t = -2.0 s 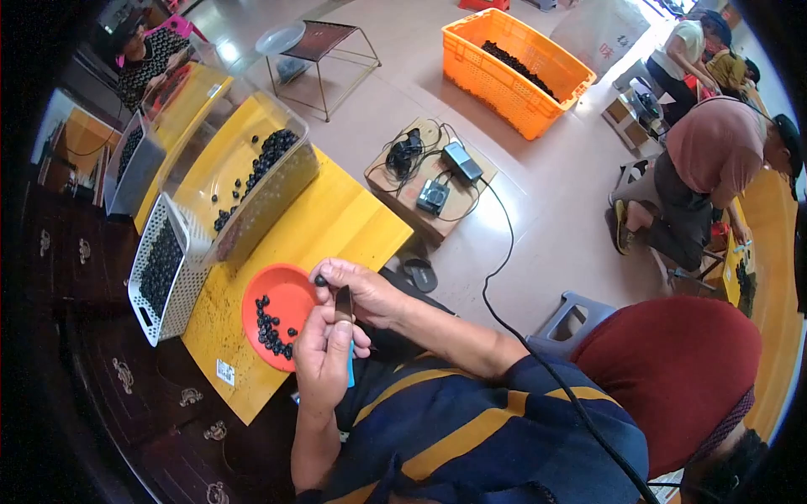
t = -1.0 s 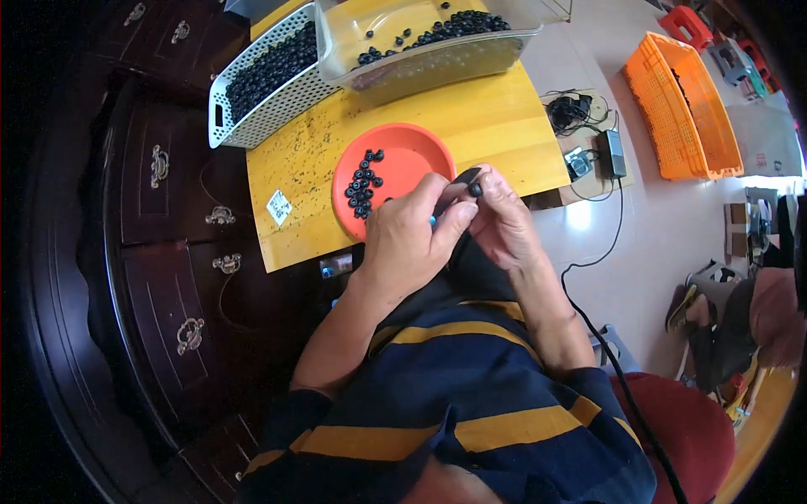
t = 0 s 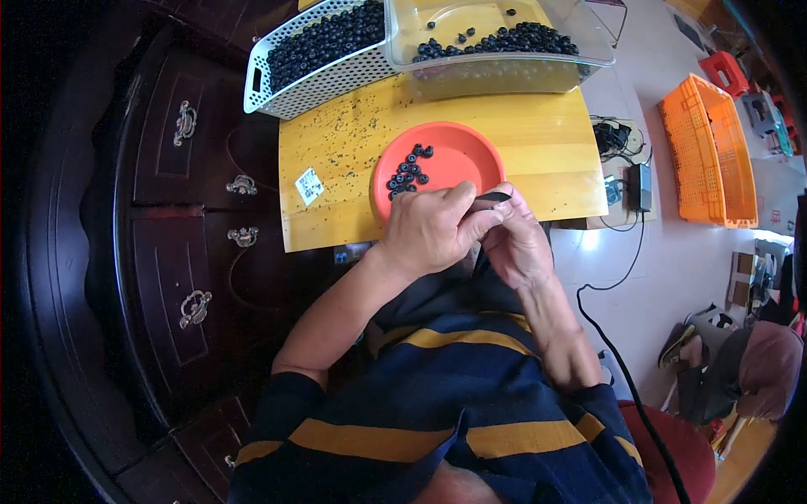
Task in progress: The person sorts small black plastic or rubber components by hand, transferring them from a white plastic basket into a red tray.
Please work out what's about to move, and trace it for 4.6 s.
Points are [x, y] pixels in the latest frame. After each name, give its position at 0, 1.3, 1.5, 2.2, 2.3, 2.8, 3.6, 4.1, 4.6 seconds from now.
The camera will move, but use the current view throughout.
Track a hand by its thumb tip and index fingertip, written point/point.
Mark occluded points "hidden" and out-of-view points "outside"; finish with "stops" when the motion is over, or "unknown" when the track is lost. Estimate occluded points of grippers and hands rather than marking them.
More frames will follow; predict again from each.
small knife with blue handle: [482, 199] [285, 65] [339, 164] [377, 202] [377, 201] [375, 192] stops
round red tray: [439, 178] [439, 178] [439, 178] [442, 198] [442, 199] [441, 185] stops
left hand: [500, 218]/[466, 210] [316, 62]/[297, 60] [362, 164]/[344, 146] [396, 205]/[388, 203] [396, 204]/[389, 202] [395, 190]/[386, 192] [396, 189]/[381, 200] stops
right hand: [498, 193]/[494, 200] [417, 186]/[419, 169] [420, 164]/[417, 145] [415, 199]/[408, 178] [425, 198]/[420, 178] [443, 222]/[440, 198] [453, 213]/[446, 197] [450, 215]/[459, 191] [439, 221]/[434, 194]

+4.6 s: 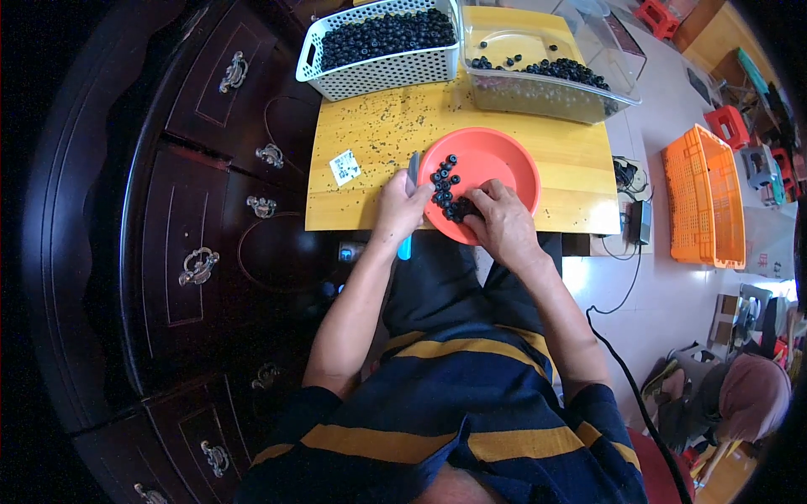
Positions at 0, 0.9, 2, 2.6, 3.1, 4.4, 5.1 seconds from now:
small knife with blue handle: [411, 184] [410, 183] [409, 175] [461, 211] [468, 219] [464, 238] [467, 233]
small black ring component: hidden hidden [512, 201] [494, 221] [488, 222] hidden [485, 240]
left hand: [432, 185]/[417, 194] [429, 186]/[415, 194] [414, 185]/[402, 188] [483, 225]/[470, 204] [484, 230]/[479, 212] [489, 235]/[495, 213] [494, 254]/[467, 233]
right hand: [471, 220]/[471, 194] [467, 245]/[479, 230] [521, 187]/[507, 182] [511, 199]/[484, 215] [504, 207]/[478, 224] [502, 217]/[487, 226] [498, 228]/[477, 232]

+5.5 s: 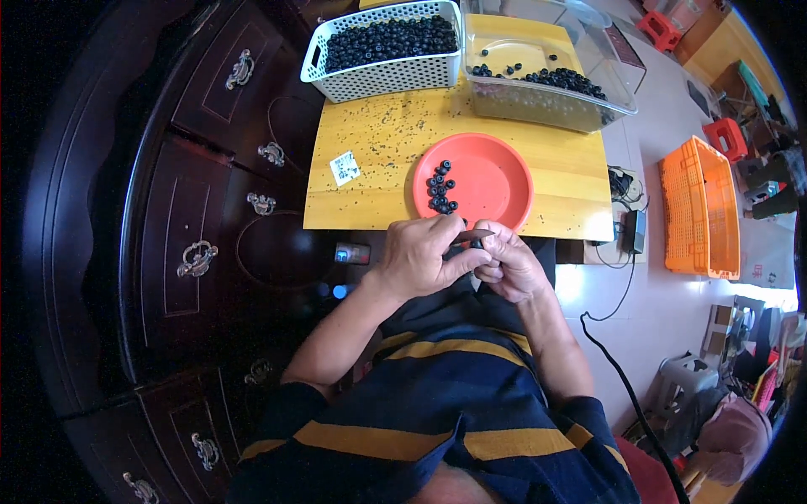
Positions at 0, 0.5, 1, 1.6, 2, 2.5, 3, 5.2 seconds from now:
small knife with blue handle: [462, 237] [468, 236] [467, 231] [468, 230] [467, 220] [462, 217] [458, 214] [449, 212]
left hand: [486, 257]/[456, 238] [486, 255]/[455, 238] [482, 247]/[452, 238] [480, 243]/[450, 235] [478, 237]/[461, 219] [474, 233]/[449, 224] [466, 231]/[456, 211] [473, 214]/[477, 202]
right hand: [491, 236]/[475, 232] [488, 234]/[483, 238] [487, 229]/[484, 238] [483, 225]/[475, 223] [487, 221]/[475, 221] [478, 222]/[470, 220] [472, 216]/[468, 228] [492, 201]/[469, 195]

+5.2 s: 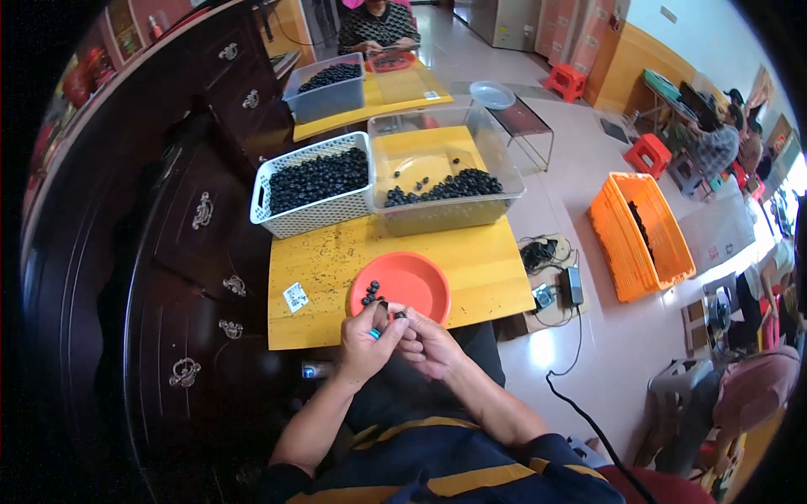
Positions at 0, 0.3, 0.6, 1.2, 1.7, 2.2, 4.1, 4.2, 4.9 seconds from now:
small knife with blue handle: [378, 324] [374, 330] [367, 310] [391, 321] [393, 320] [388, 316] [394, 329] [392, 327] [375, 337]
left hand: [398, 322]/[400, 311] [400, 328]/[402, 319] [388, 309]/[390, 305] [409, 336]/[383, 325] [405, 332]/[382, 326] [406, 329]/[380, 321] [402, 338]/[398, 320] [400, 335]/[395, 318] [398, 340]/[394, 331]
right hand: [410, 308]/[392, 307] [409, 315]/[399, 325] [418, 310]/[412, 319] [410, 317]/[404, 323] [410, 317]/[406, 313] [408, 314]/[404, 319] [408, 307]/[382, 308] [409, 308]/[385, 309] [404, 323]/[388, 332]

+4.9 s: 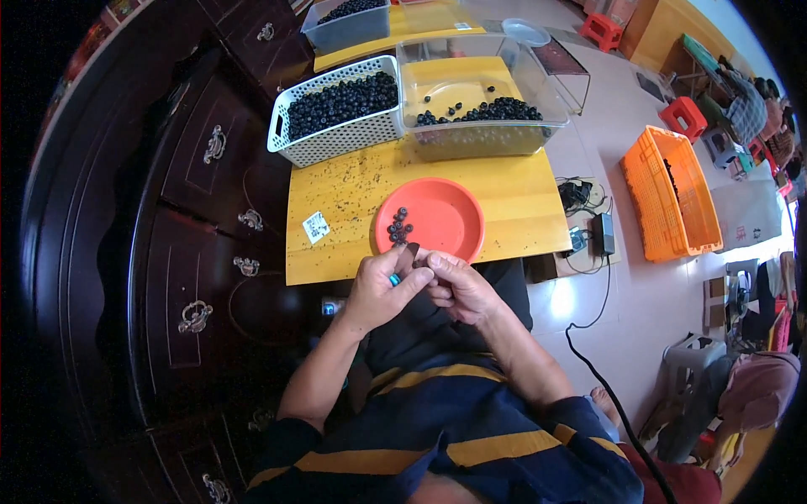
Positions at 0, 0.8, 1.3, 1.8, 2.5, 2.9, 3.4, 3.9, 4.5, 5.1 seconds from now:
small knife with blue handle: [402, 267] [394, 271] [398, 269] [417, 263] [420, 262] [419, 260] [410, 255] [416, 256] [349, 127] [442, 280]
left hand: [427, 272]/[423, 262] [423, 261]/[420, 254] [428, 265]/[418, 255] [439, 281]/[412, 268] [434, 275]/[405, 271] [434, 271]/[405, 269] [430, 271]/[408, 256] [427, 265]/[407, 259] [375, 155]/[354, 136] [447, 287]/[447, 268]
right hand: [434, 252]/[416, 263] [432, 249]/[423, 263] [438, 251]/[433, 261] [439, 253]/[426, 263] [435, 259]/[429, 262] [438, 258]/[432, 259] [434, 250]/[420, 258] [431, 252]/[419, 262] [452, 232]/[427, 238] [453, 233]/[420, 236]

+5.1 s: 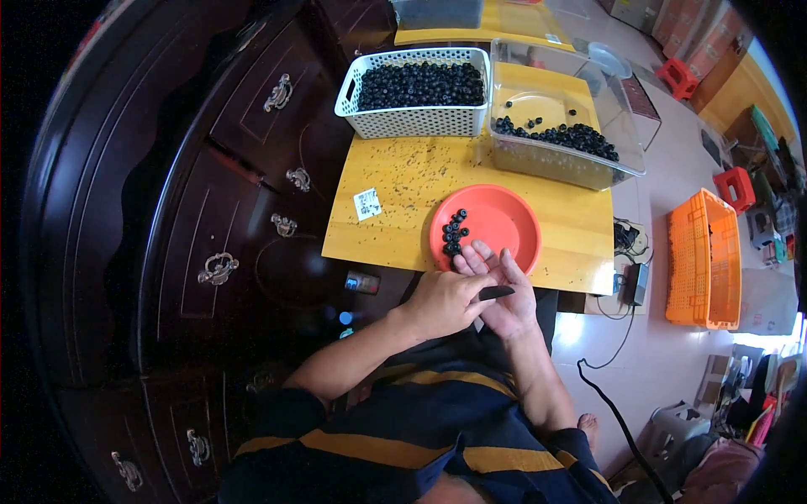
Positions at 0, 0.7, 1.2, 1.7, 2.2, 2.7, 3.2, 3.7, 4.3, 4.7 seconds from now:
small knife with blue handle: [487, 294] [455, 276] [458, 272] [468, 270] [452, 268] [418, 165] [427, 213] [432, 220] [425, 230] [415, 224]
small black ring component: [486, 284] [480, 270] [482, 277] [476, 279] [473, 272] hidden hidden hidden hidden hidden
handful of small black components: hidden hidden hidden hidden hidden [457, 262] hidden hidden hidden [506, 249]
left hand: [490, 302]/[495, 283] [480, 274]/[480, 265] [484, 292]/[469, 269] [483, 290]/[463, 268] [474, 283]/[467, 263] [424, 181]/[408, 177] [444, 222]/[430, 210] [445, 234]/[434, 226] [441, 242]/[427, 244] [433, 236]/[421, 231]
right hand: [510, 250]/[477, 244] [497, 263]/[471, 264] [496, 261]/[486, 275] [487, 269]/[478, 271] [483, 260]/[473, 268] [471, 270]/[473, 258] [448, 281]/[451, 256] [449, 278]/[459, 268] [478, 234]/[483, 234] [520, 217]/[498, 211]

